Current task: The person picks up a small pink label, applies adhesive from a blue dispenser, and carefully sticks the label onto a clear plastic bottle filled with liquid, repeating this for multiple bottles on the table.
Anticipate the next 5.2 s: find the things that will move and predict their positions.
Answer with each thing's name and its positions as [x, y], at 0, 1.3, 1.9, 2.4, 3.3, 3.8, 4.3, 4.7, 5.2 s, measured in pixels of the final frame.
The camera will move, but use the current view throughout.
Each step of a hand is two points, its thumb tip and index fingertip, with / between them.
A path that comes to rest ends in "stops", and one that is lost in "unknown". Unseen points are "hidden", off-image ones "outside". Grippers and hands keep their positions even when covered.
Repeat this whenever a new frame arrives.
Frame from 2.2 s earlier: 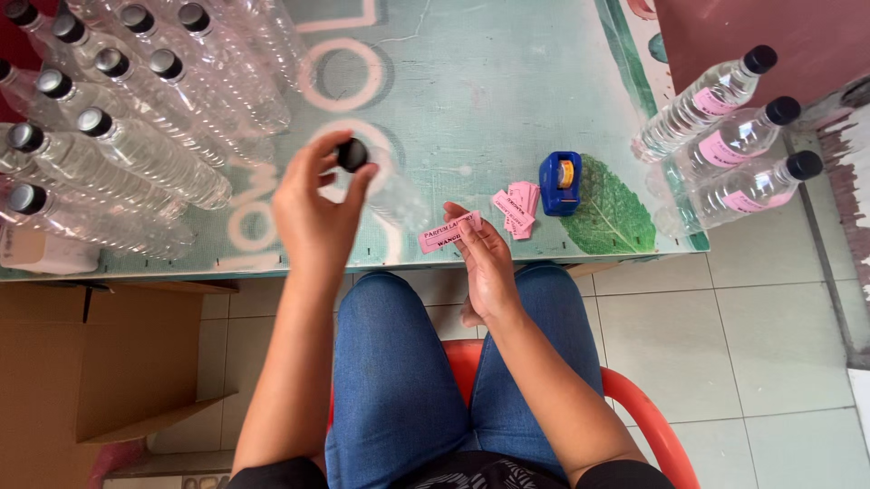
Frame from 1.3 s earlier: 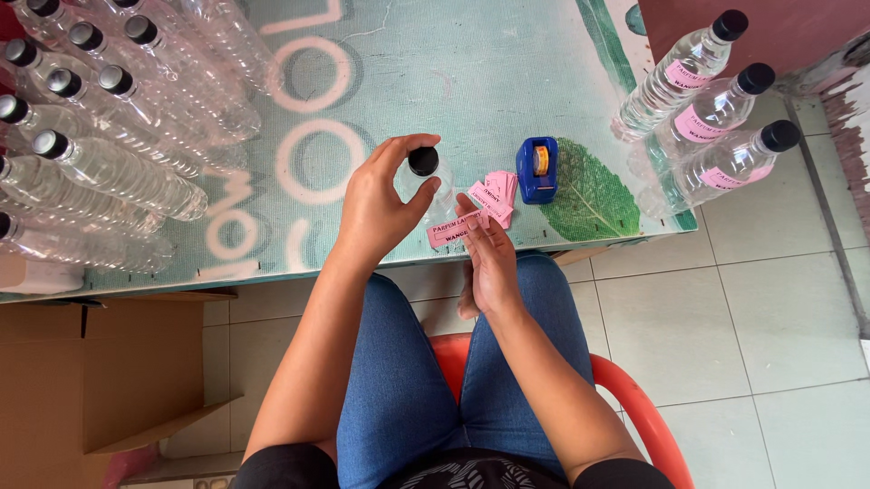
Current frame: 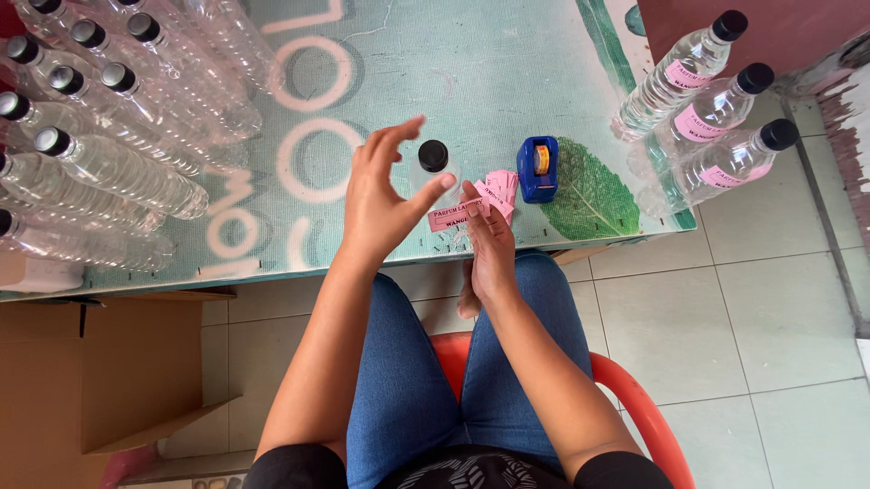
small pink label: [457, 215] [428, 216] [422, 210] [421, 205] [428, 205] [429, 202] stops
left hand: [457, 181]/[423, 121] [378, 199]/[374, 203] [387, 179]/[386, 180] [393, 170]/[393, 172] [405, 168]/[403, 167] [407, 167]/[405, 162] [404, 163]/[394, 150] [406, 162]/[411, 160] [409, 185]/[410, 171]
right hand: [469, 208]/[467, 191] [444, 225]/[450, 225] [433, 228]/[441, 229] [432, 225]/[438, 225] [440, 220]/[446, 221] [441, 217]/[449, 221] [447, 212]/[453, 217] [450, 207]/[457, 208] [455, 199]/[464, 199]

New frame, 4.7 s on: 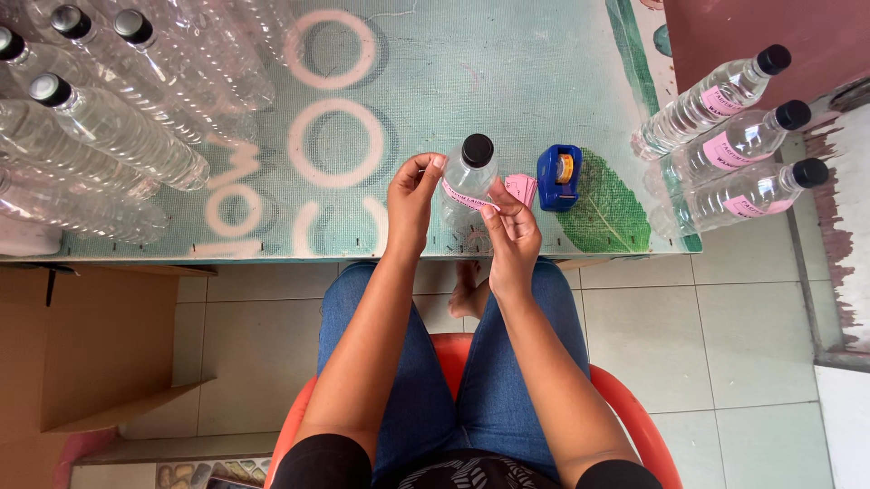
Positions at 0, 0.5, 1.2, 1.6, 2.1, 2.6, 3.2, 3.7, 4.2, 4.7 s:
clear plastic bottle with black cap: [469, 185] [471, 190] [466, 190] [462, 193] [458, 194] [462, 202] [464, 205] [468, 204] [460, 199] [462, 193]
small pink label: [466, 200] [467, 201] [463, 204] [456, 207] [452, 209] [453, 218] [456, 221] [462, 220] [455, 214] [458, 208]
left hand: [441, 157]/[445, 156] [443, 182]/[445, 167] [455, 205]/[443, 163] [473, 213]/[439, 164] [470, 221]/[438, 170] [479, 228]/[438, 179] [488, 225]/[438, 189] [490, 226]/[440, 190] [485, 220]/[435, 187] [487, 213]/[437, 183]
right hand: [482, 208]/[489, 210] [487, 200]/[495, 202] [477, 204]/[490, 203] [473, 206]/[484, 205] [469, 207]/[483, 202] [492, 195]/[495, 188] [496, 186]/[497, 169] [492, 179]/[488, 176] [487, 174]/[474, 174] [483, 160]/[467, 162]

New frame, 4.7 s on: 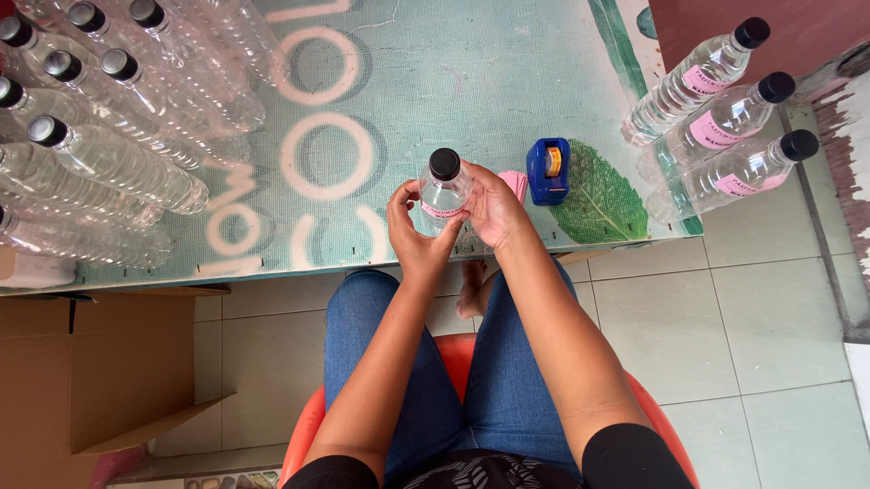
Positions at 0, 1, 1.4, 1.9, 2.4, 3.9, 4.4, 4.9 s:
left hand: [469, 213]/[417, 188] [417, 196]/[419, 167] [414, 195]/[416, 168] [418, 200]/[428, 166] [421, 202]/[428, 169] [419, 210]/[424, 175] stops
right hand: [463, 162]/[448, 165] [471, 178]/[457, 162] [468, 178]/[468, 173] [491, 189]/[486, 186] [486, 179]/[484, 176] [475, 175]/[473, 174] [467, 173]/[460, 153] [468, 180]/[460, 153]

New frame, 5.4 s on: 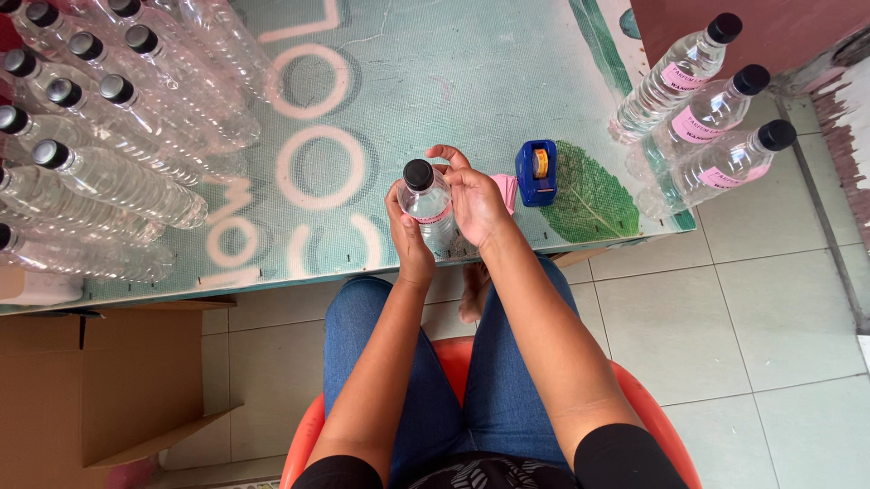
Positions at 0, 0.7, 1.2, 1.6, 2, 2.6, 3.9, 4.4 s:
clear plastic bottle with black cap: [426, 204] [431, 202] [437, 208] [437, 217] [441, 214] [539, 174] [651, 38] [654, 40]
small pink label: [430, 217] [435, 216] [440, 221] [441, 226] [442, 217] [539, 182] [646, 41] [649, 42]
left hand: [403, 217]/[406, 183] [406, 215]/[412, 178] [407, 219]/[415, 181] [451, 240]/[406, 187] [459, 239]/[422, 197] [546, 216]/[503, 165] [626, 92]/[621, 44] [629, 93]/[621, 41]
right hand: [449, 182]/[432, 152] [461, 158]/[437, 153] [457, 165]/[444, 157] [458, 178]/[453, 163] [473, 204]/[466, 189] [542, 229]/[567, 188] [589, 140]/[614, 107] [589, 141]/[612, 107]

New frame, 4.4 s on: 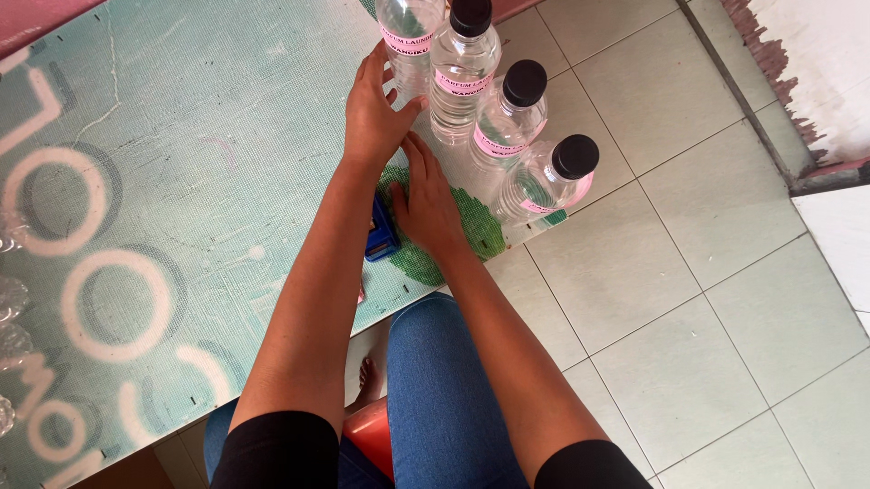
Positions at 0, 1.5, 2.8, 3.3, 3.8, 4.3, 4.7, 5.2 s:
blue tape dispenser: [379, 231] [379, 231] [365, 223] [353, 228] [339, 241] [308, 260] stops
stack of pink labels: [341, 273] [341, 273] [337, 273] [336, 281] [313, 289] [288, 306] [272, 313] [270, 319]
left hand: [426, 102]/[385, 41] [390, 119]/[366, 46] [356, 312]/[293, 251] [356, 317]/[307, 254] [323, 320]/[286, 261] [301, 325]/[251, 270] [304, 330]/[229, 275] [301, 325]/[234, 276]
right hand: [398, 184]/[404, 137] [412, 188]/[401, 138] [371, 236]/[364, 207] [351, 246]/[349, 212] [332, 261]/[334, 225] [298, 280]/[297, 243] [299, 272]/[301, 243] [286, 276]/[300, 278]

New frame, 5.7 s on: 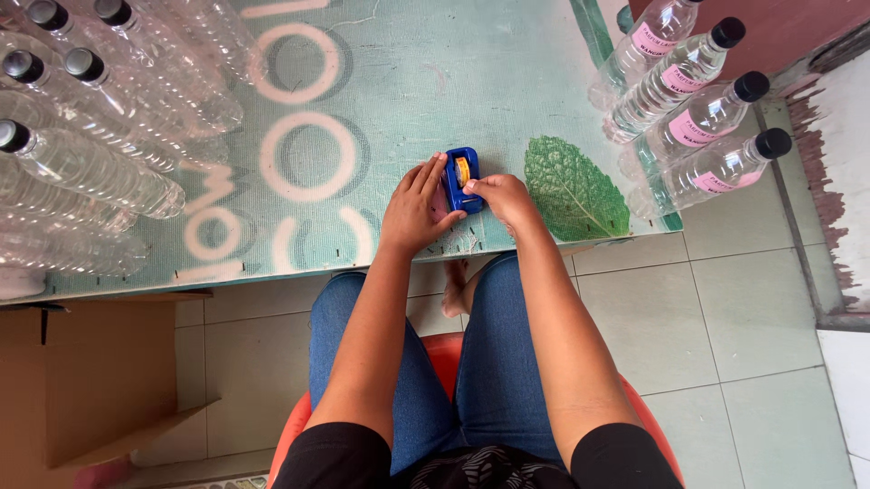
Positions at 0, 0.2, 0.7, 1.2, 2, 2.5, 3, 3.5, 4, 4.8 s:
right hand: [465, 181]/[466, 188] [465, 183]/[466, 190] [471, 192]/[468, 200] [473, 211]/[470, 217] [475, 219]/[470, 224] [477, 225]/[470, 229] [480, 227]/[473, 233] [483, 233]/[477, 240] [485, 241]/[480, 248] [492, 251]/[487, 259]

